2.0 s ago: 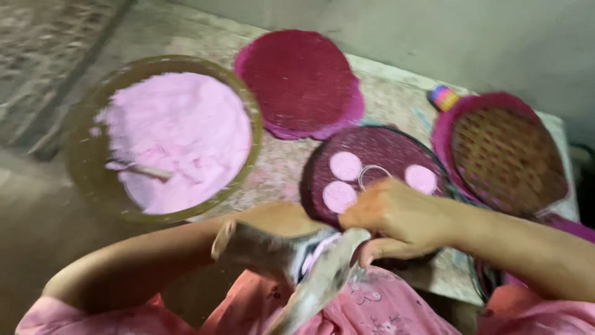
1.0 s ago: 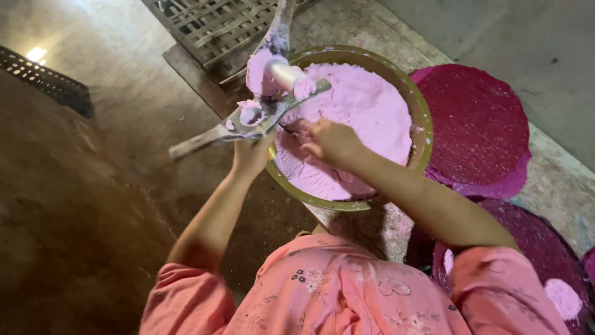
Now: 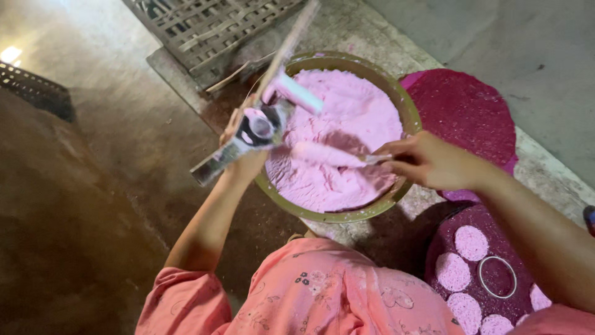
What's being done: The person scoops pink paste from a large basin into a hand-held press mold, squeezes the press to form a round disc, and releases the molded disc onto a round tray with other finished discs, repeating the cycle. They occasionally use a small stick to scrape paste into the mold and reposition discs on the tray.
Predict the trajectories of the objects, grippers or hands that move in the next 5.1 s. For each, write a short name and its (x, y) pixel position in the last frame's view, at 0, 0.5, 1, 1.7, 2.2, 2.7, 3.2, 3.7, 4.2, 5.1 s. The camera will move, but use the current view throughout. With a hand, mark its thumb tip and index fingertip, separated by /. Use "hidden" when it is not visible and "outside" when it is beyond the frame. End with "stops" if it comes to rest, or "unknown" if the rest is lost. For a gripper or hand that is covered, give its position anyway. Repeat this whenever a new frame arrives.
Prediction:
wooden hand press mold: (263, 116) (316, 147) (299, 109) (316, 123) (313, 146) (305, 141) (292, 127) (300, 113) (305, 115) (320, 97)
flat scraping stick: (358, 161) (345, 155) (333, 150) (365, 154) (354, 158) (355, 156) (361, 139) (349, 126) (399, 88) (321, 125)
left hand: (274, 123)/(260, 98) (331, 160)/(332, 135) (307, 123)/(303, 98) (321, 123)/(306, 84) (328, 165)/(328, 149) (320, 155)/(321, 137) (310, 138)/(307, 121) (314, 125)/(309, 96) (294, 147)/(298, 135) (333, 133)/(334, 114)
right hand: (387, 167)/(374, 161) (358, 165)/(351, 155) (351, 178)/(344, 146) (394, 158)/(377, 153) (385, 173)/(383, 162) (402, 169)/(395, 159) (412, 166)/(399, 147) (365, 159)/(354, 134) (424, 112)/(416, 81) (351, 131)/(349, 116)

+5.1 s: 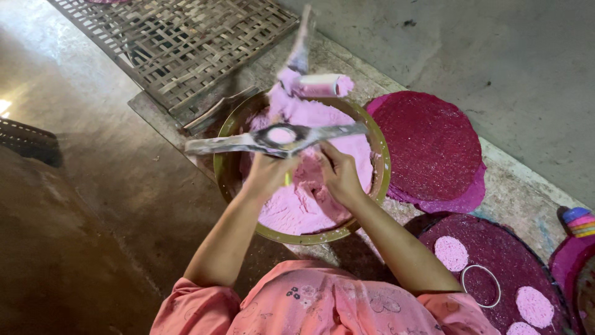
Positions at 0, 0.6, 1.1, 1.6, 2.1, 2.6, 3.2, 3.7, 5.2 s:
wooden hand press mold: (284, 126) (337, 190) (395, 267) (566, 309) outside (543, 328) (511, 296) (505, 280) outside
flat scraping stick: (293, 150) (263, 169) stops
small white ring: (481, 286) (481, 286) (481, 286) (481, 286) (481, 286) (481, 286) (481, 286) (481, 286) (470, 295)
left hand: (300, 158)/(299, 140) (320, 236)/(332, 219) (400, 286)/(405, 266) (487, 293)/(508, 255) (484, 307)/(495, 284) (492, 241)/(512, 239) (465, 220)/(477, 223) (480, 204)/(488, 209) (457, 315)/(490, 268)
right hand: (316, 155)/(312, 141) (402, 159)/(376, 112) (426, 301)/(442, 283) outside/(549, 333) outside outside (547, 334)/outside (530, 320)/outside outside

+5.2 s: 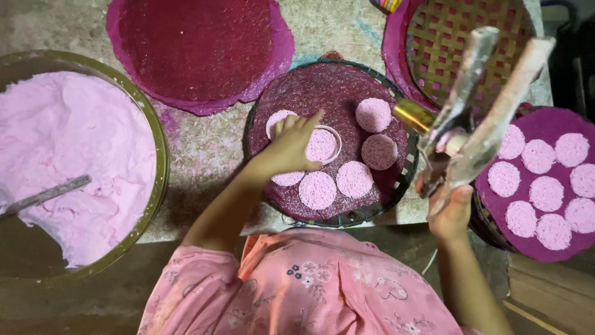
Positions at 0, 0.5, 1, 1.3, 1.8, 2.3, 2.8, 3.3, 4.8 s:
wooden hand press mold: (460, 135) (489, 160) (447, 133) (435, 136) (382, 132) (302, 118) (312, 112) (309, 123) (427, 126)
small white ring: (322, 144) (316, 93) (316, 93) (297, 149) (300, 142) (300, 142) (300, 142) (300, 142) (286, 181)
round dark-rimmed tray with maroon mesh: (332, 142) (332, 143) (322, 145) (316, 142) stops
left hand: (322, 169)/(323, 106) (286, 82)/(291, 59) (280, 177)/(247, 133) (299, 171)/(276, 122) (307, 141)/(287, 92) (206, 71)/(236, 86) (232, 63)/(254, 82) (234, 72)/(252, 89) (297, 199)/(267, 156)
right hand: (472, 194)/(437, 164) (493, 216)/(461, 185) (455, 192)/(425, 156) (441, 195)/(413, 159) (401, 176)/(376, 176) (336, 129)/(350, 147) (342, 127)/(358, 130) (337, 131)/(350, 143) (438, 182)/(413, 167)

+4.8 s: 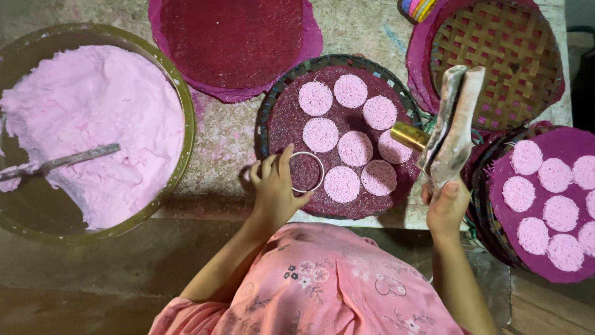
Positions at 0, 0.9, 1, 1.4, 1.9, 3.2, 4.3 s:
wooden hand press mold: (449, 130) (222, 268) (201, 279) (54, 235) outside (17, 173) (25, 169)
flat scraping stick: (58, 162) (58, 162) (58, 162) (58, 162) hidden (130, 142) outside
left hand: (312, 192)/(289, 146) (227, 264)/(233, 233) (208, 258)/(214, 233) (19, 279)/(67, 236) (6, 205)/outside (50, 175)/outside (73, 166)/(27, 144)
right hand: (456, 185)/(430, 171) (256, 275)/(270, 227) (234, 283)/(252, 245) (189, 166)/(172, 149) (37, 169)/(24, 158) (172, 131)/(166, 128) (74, 132)/(57, 120)

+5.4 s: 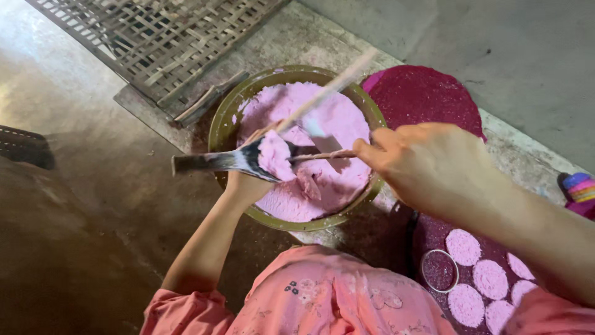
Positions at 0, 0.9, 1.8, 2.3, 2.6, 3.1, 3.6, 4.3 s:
wooden hand press mold: (270, 151) (247, 136) (221, 86) (318, 157) (294, 179) (351, 151) (468, 258) (434, 250)
flat scraping stick: (330, 155) (319, 141) (305, 173) (242, 175) stops
left hand: (285, 151)/(282, 136) (269, 139)/(268, 128) (244, 103)/(230, 90) (312, 185)/(312, 161) (314, 190)/(305, 171) (336, 188)/(345, 165) (411, 189)/(463, 166) (386, 183)/(397, 188)
right hand: (397, 170)/(378, 156) (366, 168)/(355, 145) (320, 192)/(301, 173) (385, 124)/(412, 61) (321, 191)/(313, 164) (409, 216)/(370, 195) (533, 300)/(462, 293) (475, 282)/(447, 299)

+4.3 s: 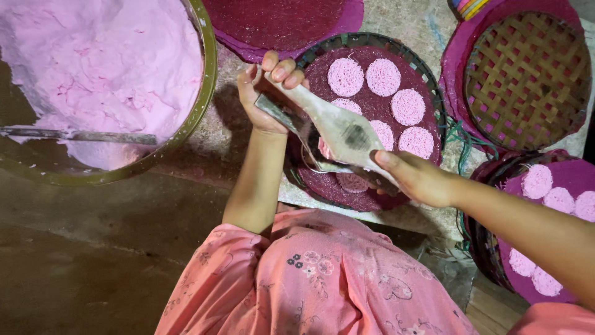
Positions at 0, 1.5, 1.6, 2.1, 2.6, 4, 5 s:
wooden hand press mold: (335, 135) (347, 118) (337, 114) (486, 115) (526, 77) (508, 77) (508, 77)
small white ring: (320, 155) (320, 155) (320, 155) (323, 151) (268, 136) (257, 150) (257, 150)
round dark-rimmed tray with maroon mesh: (365, 123) (365, 123) (365, 123) (365, 123) (365, 123) (401, 79) (299, 42)
left hand: (251, 70)/(266, 72) (270, 46)/(290, 54) (261, 38)/(292, 43) (324, 175)/(313, 113) (273, 157)/(244, 104) (273, 61)/(276, 28) (201, 107)/(184, 71)
right hand: (383, 153)/(366, 178) (379, 141)/(373, 148) (372, 144)/(362, 134) (490, 191)/(466, 137) (506, 104)/(514, 110) (466, 127)/(470, 109) (435, 1)/outside

